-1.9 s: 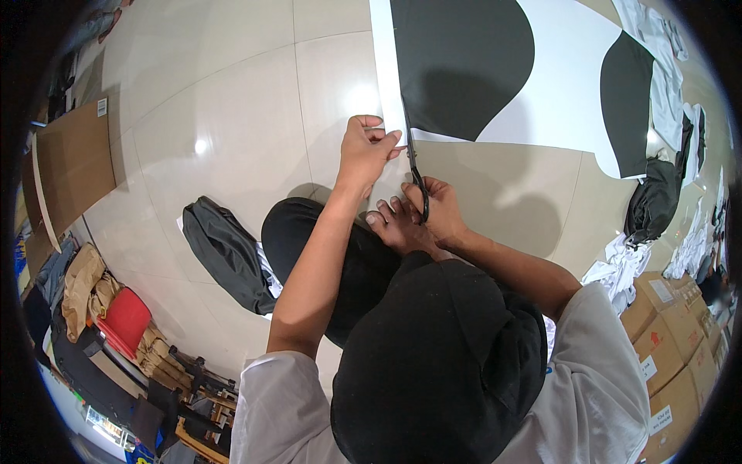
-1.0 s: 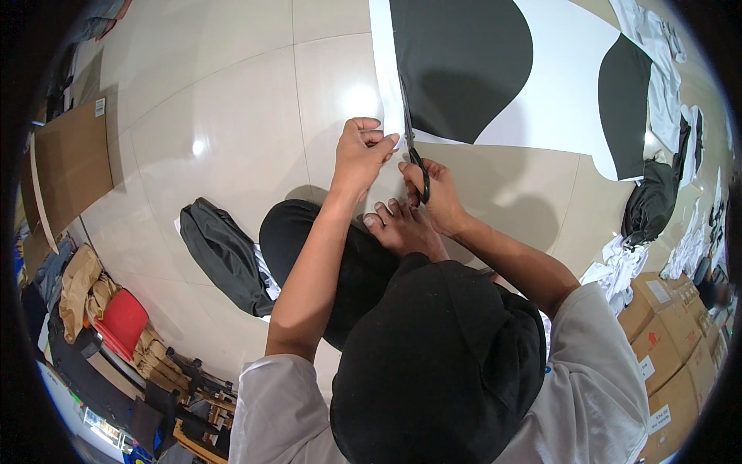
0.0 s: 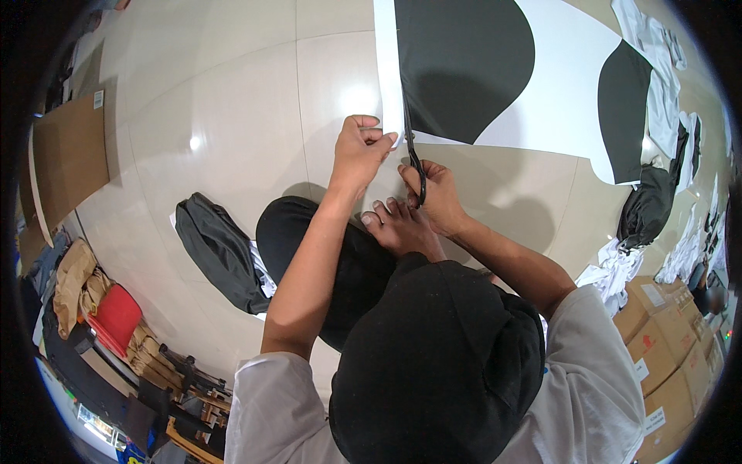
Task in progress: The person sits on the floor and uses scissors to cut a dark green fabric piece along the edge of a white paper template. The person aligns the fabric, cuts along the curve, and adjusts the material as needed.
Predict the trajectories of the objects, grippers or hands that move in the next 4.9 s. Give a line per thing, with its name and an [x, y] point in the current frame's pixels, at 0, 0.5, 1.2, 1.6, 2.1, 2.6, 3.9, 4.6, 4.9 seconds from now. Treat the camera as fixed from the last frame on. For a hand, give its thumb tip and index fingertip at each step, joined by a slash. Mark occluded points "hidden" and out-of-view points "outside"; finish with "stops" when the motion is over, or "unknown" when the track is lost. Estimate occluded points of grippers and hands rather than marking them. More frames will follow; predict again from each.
black tailor's scissors: [412, 151] [411, 139] [412, 137] [412, 132] [411, 119] [411, 121] [412, 106] [410, 94] [411, 95]
right hand: [402, 166]/[406, 180] [401, 155]/[406, 169] [400, 149]/[402, 162] [399, 144]/[403, 161] [400, 131]/[405, 143] [398, 134]/[405, 146] [398, 117]/[406, 132] [399, 105]/[405, 118] [398, 108]/[406, 119]

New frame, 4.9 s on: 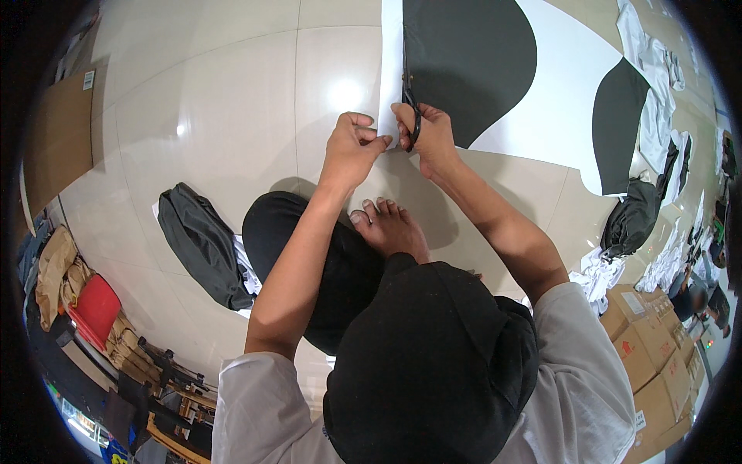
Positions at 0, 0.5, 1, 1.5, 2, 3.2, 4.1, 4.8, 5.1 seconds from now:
black tailor's scissors: [409, 95] [411, 81] [411, 81] [411, 69] [409, 67] [409, 52] [411, 39] [413, 25] [411, 28]
right hand: [395, 107]/[402, 119] [397, 91]/[402, 106] [395, 93]/[402, 104] [396, 81]/[402, 95] [394, 79]/[400, 87] [392, 65]/[401, 74] [393, 52]/[401, 61] [397, 37]/[403, 49] [395, 40]/[403, 52]

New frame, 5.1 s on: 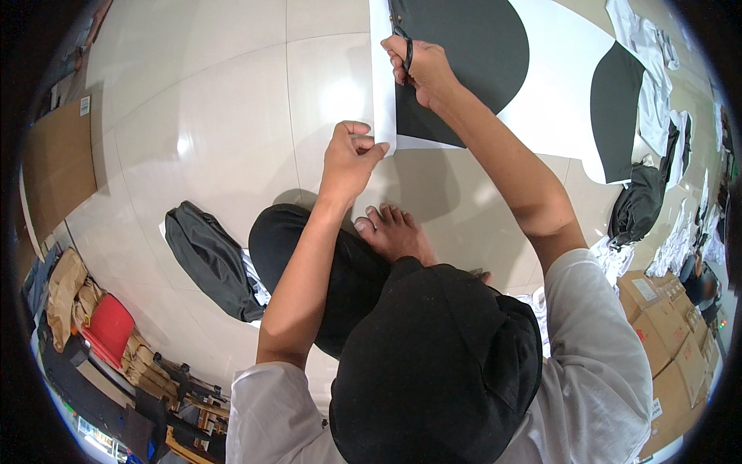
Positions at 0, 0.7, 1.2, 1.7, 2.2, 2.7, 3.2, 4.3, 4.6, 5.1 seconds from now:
black tailor's scissors: [399, 31] [398, 20] [397, 9] [397, 6] [398, 8] [403, 10] stops
dark green fabric panel with narrow white border: [463, 64] [464, 60] [466, 57] [466, 56] [467, 54] [475, 54] [475, 52] [440, 81] stops
right hand: [384, 45]/[393, 55] [383, 33]/[393, 43] [380, 22]/[388, 34] [381, 20]/[388, 31] [382, 21]/[390, 32] [380, 12]/[390, 22] [381, 9]/[388, 22] [384, 0]/[395, 13] [385, 0]/[396, 12] outside/[389, 7]

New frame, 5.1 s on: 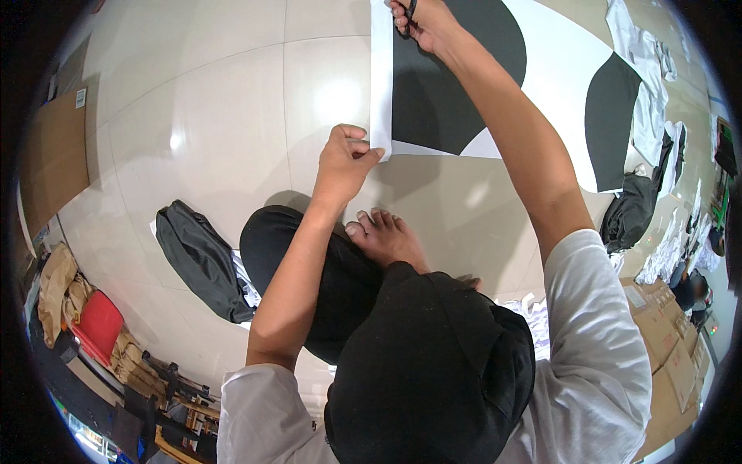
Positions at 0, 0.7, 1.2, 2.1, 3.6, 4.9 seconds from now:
black tailor's scissors: [409, 12] [534, 222] [561, 326] [498, 227] [461, 192] [466, 165]
dark green fabric panel with narrow white border: [441, 84] [463, 59] [448, 53] [371, 47] [410, 68] [409, 66]
dark green fabric panel with wide white margin: [598, 118] [598, 118] [598, 118] [563, 106] stops
narrow white fabric strip: [381, 77] [459, 182] [534, 283] hidden hidden hidden
left hand: [380, 153]/[362, 138] [501, 258]/[502, 234] [391, 79]/[360, 54] [308, 98]/[293, 102] [457, 153]/[451, 165] [443, 154]/[440, 167]
right hand: [383, 1]/[390, 11] [509, 260]/[509, 249] [541, 333]/[546, 332] [489, 242]/[482, 251] [453, 209]/[453, 225] [456, 180]/[456, 196]

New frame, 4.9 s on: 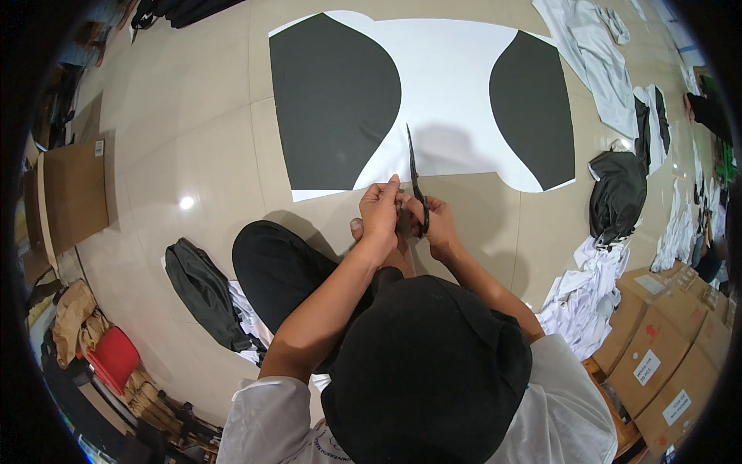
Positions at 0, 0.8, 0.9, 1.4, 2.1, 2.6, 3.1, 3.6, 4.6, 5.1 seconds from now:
black tailor's scissors: [415, 181] [414, 161] [414, 155] [411, 144] [408, 134] [408, 120] [409, 122] [411, 122] [412, 106] [414, 107]
right hand: [406, 196]/[412, 212] [405, 176]/[413, 191] [405, 168]/[412, 185] [401, 156]/[409, 174] [397, 147]/[405, 162] [399, 131]/[407, 149] [399, 134]/[408, 148] [401, 138]/[410, 149] [405, 121]/[415, 133] [408, 124]/[418, 134]

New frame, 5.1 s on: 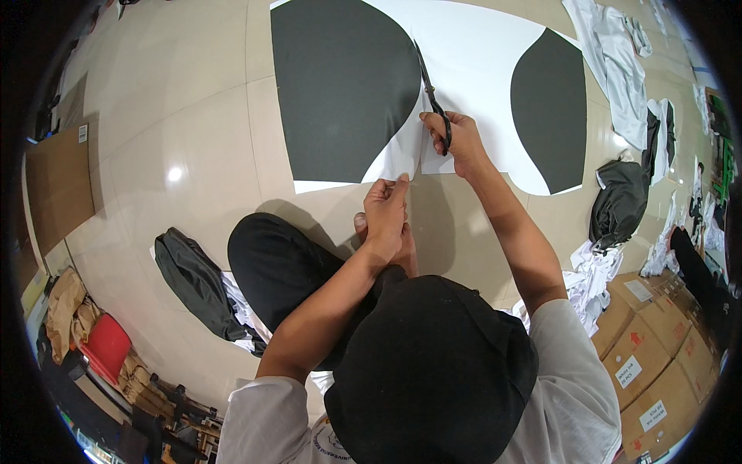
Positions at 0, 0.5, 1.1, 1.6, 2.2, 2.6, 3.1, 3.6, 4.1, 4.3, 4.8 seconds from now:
black tailor's scissors: [431, 97] [436, 97] [434, 70] [427, 51] [421, 32] [489, 129] [533, 282] [548, 297] [575, 345] stops
dark green fabric panel with narrow white border: [344, 89] [344, 90] [345, 89] [343, 90] [347, 90] [345, 88] [383, 119] [410, 132] [420, 166] [459, 218] [493, 241]
dark green fabric panel with wide white margin: [526, 104] [526, 104] [526, 104] [526, 104] [526, 104] [526, 104] [526, 104] [541, 95] [499, 74] [459, 61] [392, 61]
left hand: [403, 174]/[402, 189] [403, 175]/[402, 188] [404, 174]/[402, 188] [404, 176]/[404, 189] [405, 174]/[403, 189] [377, 171]/[378, 183] [460, 209]/[461, 219] [510, 166]/[510, 124] [449, 121]/[453, 66] [380, 88]/[401, 49] [426, 111]/[423, 72]
right hand: [424, 115]/[433, 126] [425, 117]/[434, 126] [419, 86]/[428, 104] [410, 66]/[419, 84] [404, 30]/[410, 41] [451, 134]/[466, 151] [498, 277]/[507, 291] [489, 282]/[491, 281] [456, 219]/[468, 213] [512, 232]/[521, 228] [541, 224]/[556, 219]

